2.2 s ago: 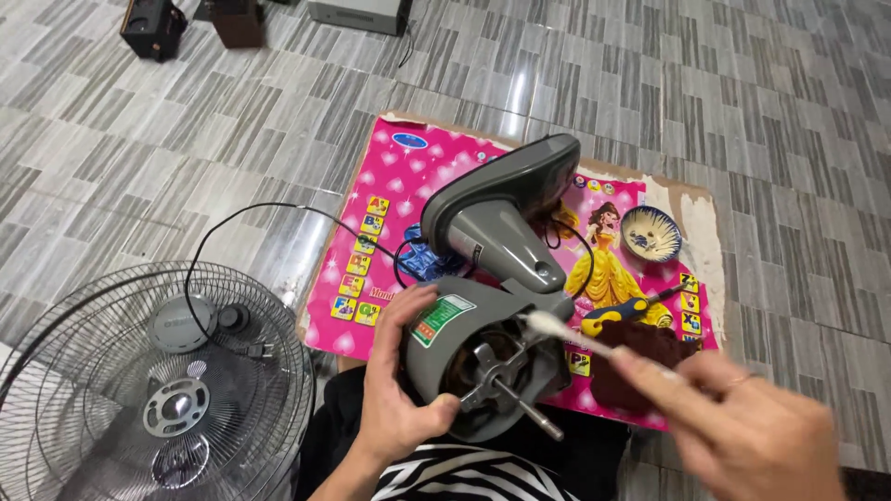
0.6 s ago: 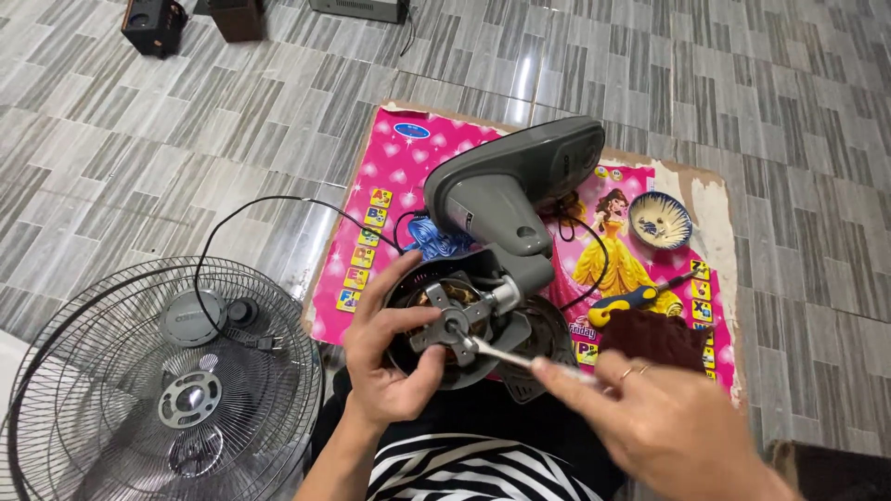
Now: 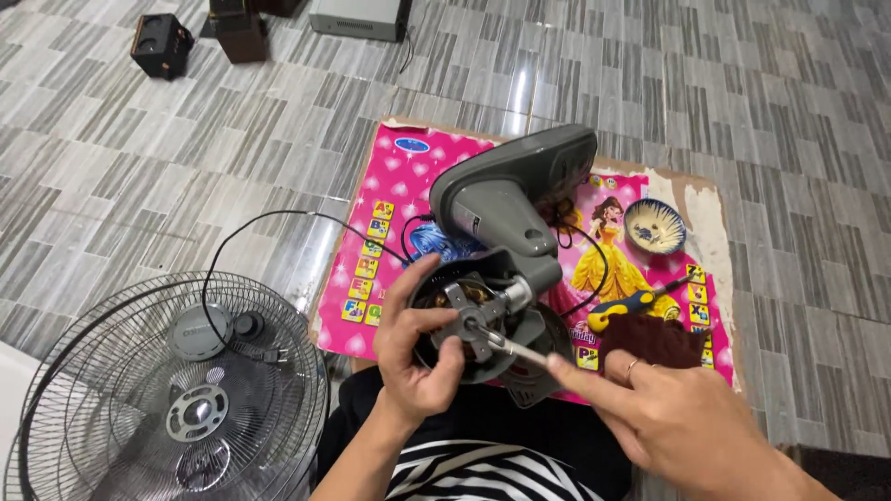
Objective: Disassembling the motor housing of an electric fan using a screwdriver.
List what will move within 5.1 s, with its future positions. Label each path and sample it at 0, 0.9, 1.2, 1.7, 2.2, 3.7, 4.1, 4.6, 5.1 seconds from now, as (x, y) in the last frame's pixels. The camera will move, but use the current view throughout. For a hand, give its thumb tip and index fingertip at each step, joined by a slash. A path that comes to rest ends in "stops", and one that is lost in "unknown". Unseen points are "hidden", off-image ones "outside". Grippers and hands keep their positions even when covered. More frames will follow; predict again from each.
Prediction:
grey fan body with motor housing and base: (504, 257) (523, 225) (526, 233) (524, 230) (512, 231) (507, 202) (509, 204) (519, 212) (516, 207)
white toothbrush: (529, 355) (513, 294) (513, 313) (502, 332) (497, 308) (547, 300) (518, 329) (456, 297) (465, 308)
left hand: (459, 345)/(456, 322) (442, 266)/(452, 198) (443, 286)/(460, 220) (447, 291)/(470, 232) (432, 268)/(454, 213) (413, 236)/(434, 184) (413, 239)/(432, 185) (421, 247)/(439, 191) (421, 250)/(440, 194)
right hand: (604, 395)/(555, 356) (554, 341)/(532, 302) (542, 363)/(525, 326) (534, 379)/(522, 340) (524, 367)/(510, 328) (577, 356)/(564, 319) (549, 382)/(539, 346) (493, 351)/(468, 309) (512, 365)/(479, 320)

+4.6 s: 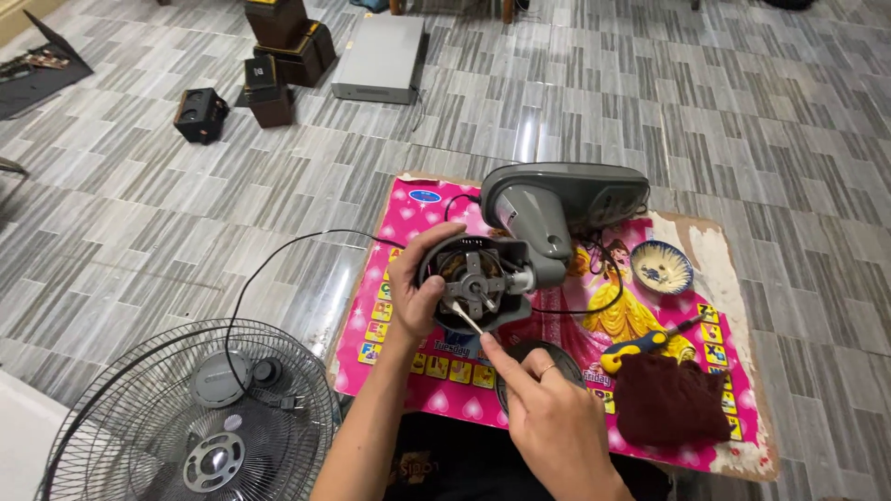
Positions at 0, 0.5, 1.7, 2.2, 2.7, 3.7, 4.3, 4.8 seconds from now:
grey fan body with motor housing and base: (532, 244) (529, 239) (536, 251) (534, 249) (532, 241) (524, 245) (528, 251) (535, 272)
white toothbrush: (476, 328) (484, 340) (493, 349) (484, 373) (450, 391) (461, 377) (537, 356) (545, 382)
left hand: (442, 280)/(456, 228) (442, 282)/(457, 231) (477, 308)/(482, 252) (476, 321)/(484, 265) (452, 298)/(458, 238) (448, 292)/(436, 226) (450, 296)/(435, 225) (464, 338)/(468, 270)
right hand: (515, 382)/(488, 339) (535, 395)/(499, 351) (498, 409)/(495, 357) (487, 423)/(488, 372) (442, 453)/(443, 434) (487, 336)/(511, 313) (516, 375)/(537, 337) (577, 437)/(560, 384)

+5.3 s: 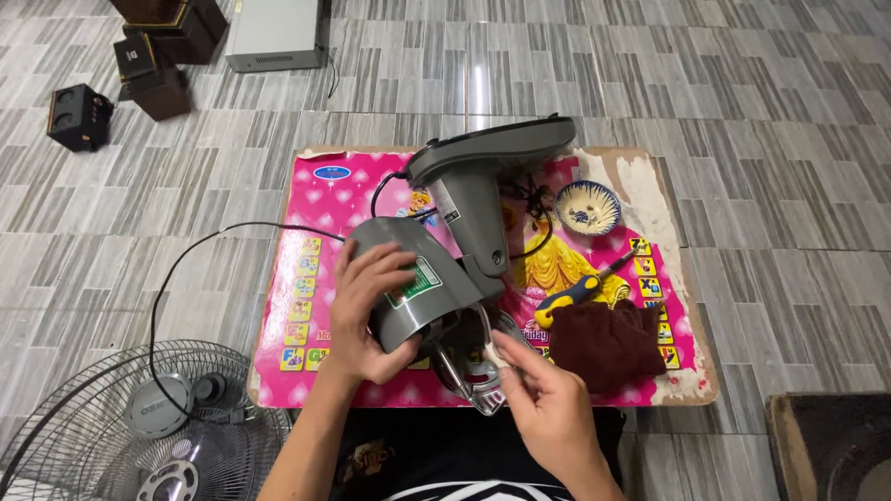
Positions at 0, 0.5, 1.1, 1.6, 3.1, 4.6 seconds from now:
grey fan body with motor housing and base: (459, 250) (459, 225) (460, 221) (464, 228) (463, 234) (460, 237)
white toothbrush: (489, 337) (469, 287) (465, 288) (449, 279) (467, 295) (458, 319)
left hand: (419, 345)/(417, 280) (405, 278)/(408, 218) (404, 289)/(407, 223) (404, 300)/(402, 211) (412, 311)/(407, 236) (411, 299)/(396, 221)
right hand: (501, 381)/(496, 335) (488, 340)/(477, 303) (488, 332)/(467, 297) (478, 316)/(447, 305) (486, 346)/(471, 311) (468, 351)/(462, 319)

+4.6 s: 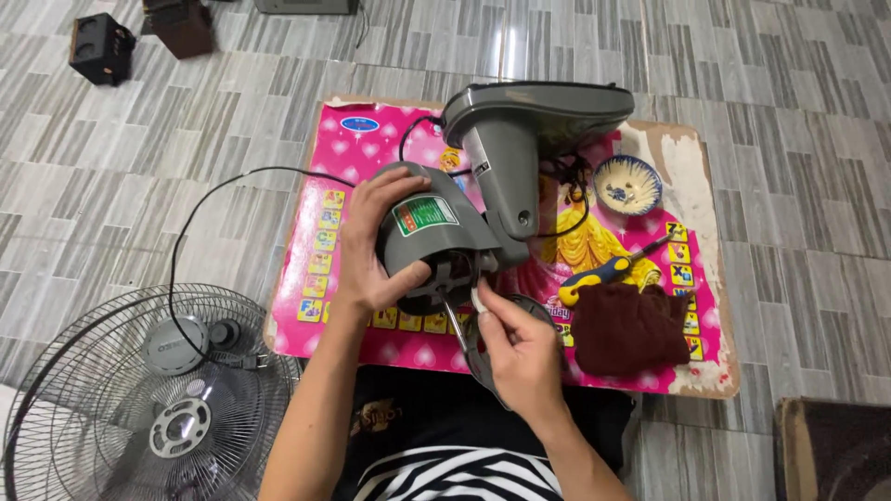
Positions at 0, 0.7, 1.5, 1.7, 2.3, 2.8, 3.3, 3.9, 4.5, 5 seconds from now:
grey fan body with motor housing and base: (490, 206) (478, 182) (470, 174) (457, 155) (469, 166) (474, 199) (479, 210) (481, 213) (482, 212) (401, 200)
white toothbrush: (477, 292) (457, 263) (330, 267) (273, 268) (420, 304) (488, 346) (461, 330) (635, 271) (601, 275) (601, 275)
left hand: (434, 268)/(422, 184) (380, 212)/(383, 131) (361, 178)/(396, 136) (342, 163)/(376, 134) (396, 218)/(407, 158) (446, 297)/(440, 227) (448, 308)/(413, 204) (408, 239)/(365, 190) (432, 240)/(385, 239) (408, 361)/(291, 310)
right hand: (486, 325)/(482, 293) (502, 307)/(485, 268) (480, 252)/(446, 236) (477, 236)/(446, 216) (512, 318)/(481, 284) (543, 394)/(532, 364) (502, 354)/(487, 316) (669, 329)/(661, 300) (489, 173)/(525, 161) (413, 178)/(427, 98)

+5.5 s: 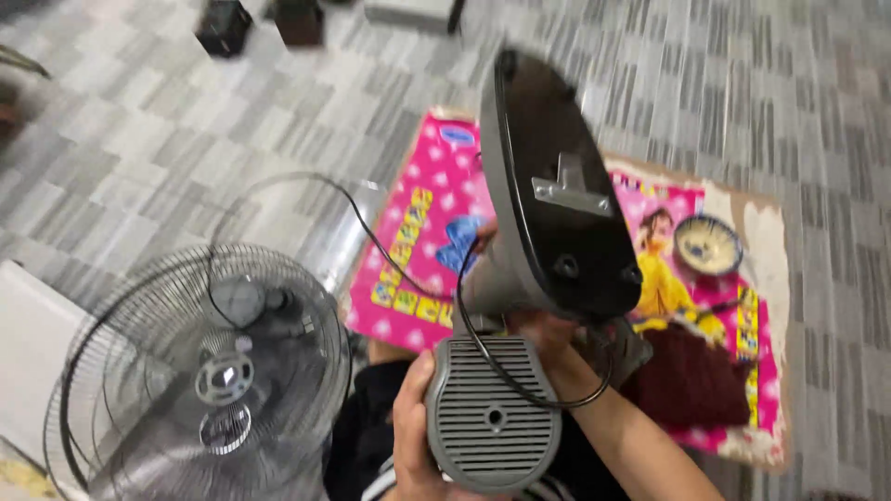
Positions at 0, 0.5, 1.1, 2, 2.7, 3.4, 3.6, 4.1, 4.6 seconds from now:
grey fan body with motor housing and base: (512, 285) (539, 325) (518, 336) (517, 338) (548, 344) (556, 338) stops
white toothbrush: (720, 355) (720, 355) (720, 355) (733, 318) (653, 327) hidden hidden hidden hidden
blue and yellow screwdriver: (678, 317) (678, 317) (678, 317) (678, 317) (679, 354) outside (684, 500) outside outside
left hand: (511, 453)/(421, 408) (485, 470)/(471, 392) (433, 460)/(445, 392) (426, 451)/(441, 389) outside/(485, 451) outside/(497, 436) outside/(494, 434) outside/(494, 431) outside/(496, 435)
right hand: (469, 267)/(470, 212) (519, 375)/(513, 330) (732, 389)/(719, 356) (747, 325)/(744, 301) (699, 380)/(688, 332) outside/(706, 461) outside/(711, 471) outside outside/(582, 483)

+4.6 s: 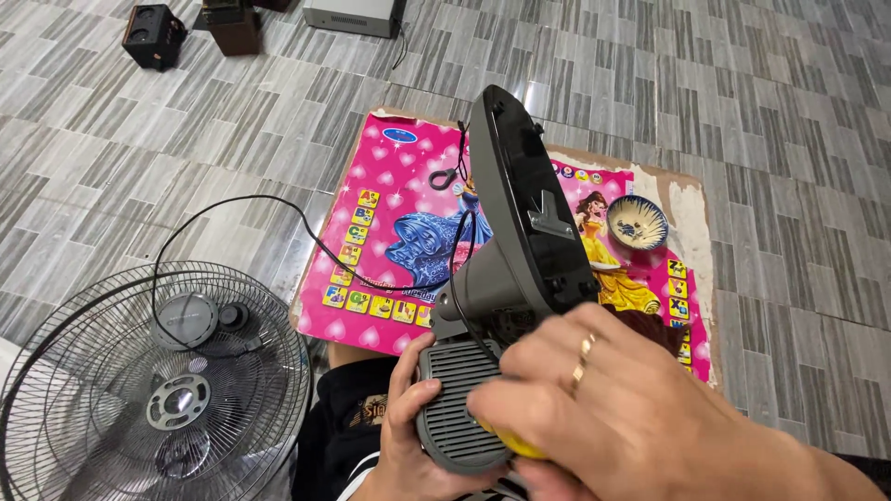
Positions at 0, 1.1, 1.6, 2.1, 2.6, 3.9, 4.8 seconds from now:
grey fan body with motor housing and base: (494, 285) (496, 276) (492, 279) (502, 274) (507, 267) (512, 264) (516, 267)
blue and yellow screwdriver: (515, 438) (536, 394) (525, 412) (535, 415) (548, 419) (612, 391) (601, 399)
left hand: (505, 463)/(437, 384) (508, 454)/(443, 376) (510, 457)/(447, 371) (505, 447)/(451, 368) (521, 438)/(459, 350) (524, 428)/(458, 349) (523, 428)/(468, 344)
right hand: (500, 446)/(487, 406) (461, 433)/(499, 370) (514, 449)/(512, 413) (528, 493)/(546, 494) (574, 408)/(546, 400) (599, 426)/(576, 344) (650, 383)/(603, 338)

